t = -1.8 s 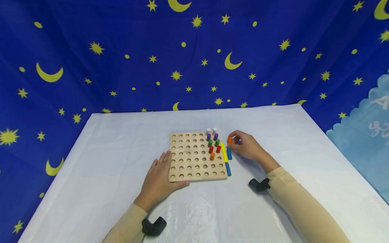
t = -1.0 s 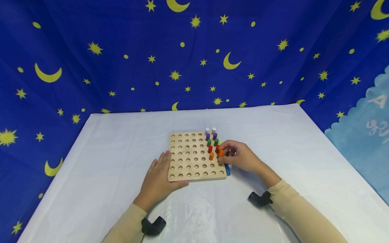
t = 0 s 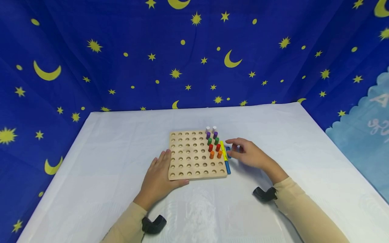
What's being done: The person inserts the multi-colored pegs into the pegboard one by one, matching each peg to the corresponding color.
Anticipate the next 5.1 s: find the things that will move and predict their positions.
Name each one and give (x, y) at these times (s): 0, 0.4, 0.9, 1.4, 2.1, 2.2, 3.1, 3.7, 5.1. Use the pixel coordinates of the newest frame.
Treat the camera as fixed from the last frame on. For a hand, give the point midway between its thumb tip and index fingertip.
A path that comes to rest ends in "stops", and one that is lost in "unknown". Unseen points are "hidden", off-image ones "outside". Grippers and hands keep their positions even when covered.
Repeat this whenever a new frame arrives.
blue peg: (229, 152) (229, 152) (226, 152) (215, 160) stops
blue peg: (228, 167) (228, 167) (228, 167) (228, 167) (228, 167) (228, 167) (228, 167) (229, 167) (221, 160)
right hand: (225, 148) (226, 153) (223, 154) (212, 162) (210, 164) (210, 165) (226, 164) (227, 168) (220, 164)

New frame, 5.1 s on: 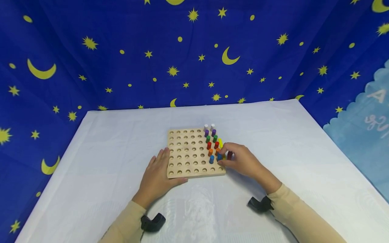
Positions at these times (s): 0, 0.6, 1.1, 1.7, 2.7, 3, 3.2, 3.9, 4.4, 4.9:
yellow peg: (223, 153) (223, 153) (223, 153) (225, 151) (214, 166) stops
yellow peg: (221, 143) (221, 143) (221, 143) (221, 143) (221, 143) (221, 143) (221, 143) (221, 143) (222, 143) (227, 151)
right hand: (218, 161) (219, 158) (222, 152) (224, 152) (212, 168) (211, 168) (211, 170) (221, 141) (220, 145) (224, 154)

